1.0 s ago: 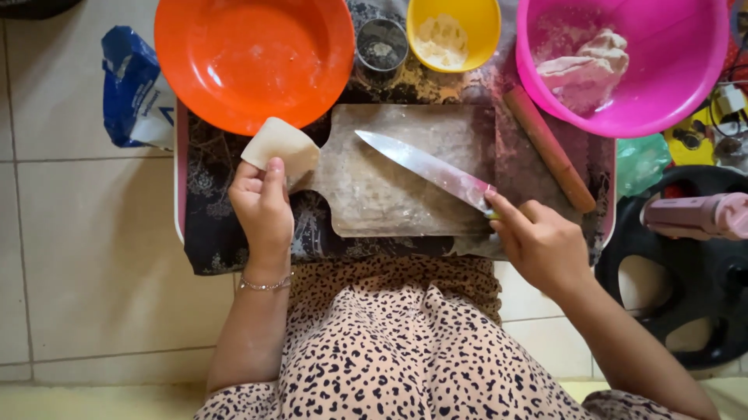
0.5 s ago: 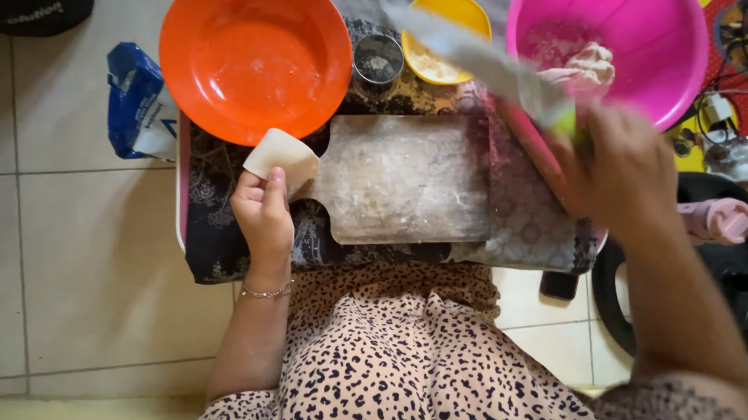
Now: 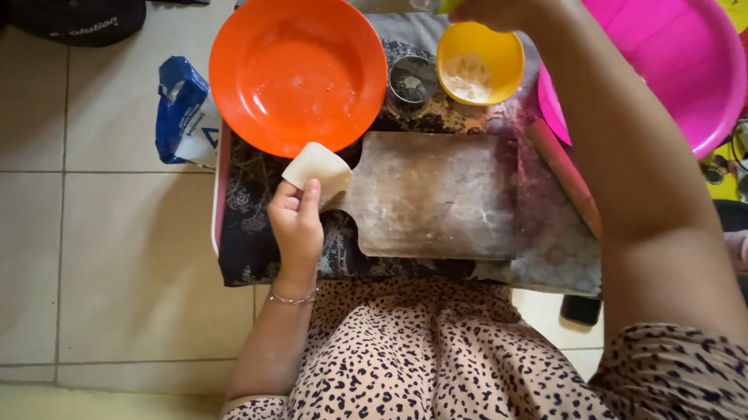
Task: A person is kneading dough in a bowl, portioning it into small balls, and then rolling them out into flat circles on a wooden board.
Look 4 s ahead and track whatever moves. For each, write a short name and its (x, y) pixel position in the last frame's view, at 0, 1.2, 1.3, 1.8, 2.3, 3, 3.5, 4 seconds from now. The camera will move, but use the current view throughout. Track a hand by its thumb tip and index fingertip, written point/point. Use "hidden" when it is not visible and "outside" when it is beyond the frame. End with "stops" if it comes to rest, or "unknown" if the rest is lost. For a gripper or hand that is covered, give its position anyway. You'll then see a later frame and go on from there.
kitchen knife with green handle: (418, 3) (403, 36) (403, 36) (403, 36) hidden hidden hidden hidden
flat piece of dough: (319, 170) (462, 215) (458, 214) (447, 178) (384, 158) (323, 158) (325, 162) (335, 165)
left hand: (313, 185)/(317, 181) (461, 232)/(465, 204) (451, 228)/(465, 192) (429, 174)/(430, 152) (377, 153)/(381, 139) (318, 154)/(316, 136) (318, 158)/(315, 140) (326, 160)/(324, 142)
right hand: (461, 17)/(468, 25) (491, 147)/(457, 164) (476, 172)/(466, 163) (481, 183)/(476, 171) (479, 95)/(480, 81) (375, 256)/(389, 193) (351, 279)/(369, 197) (359, 287)/(376, 210)

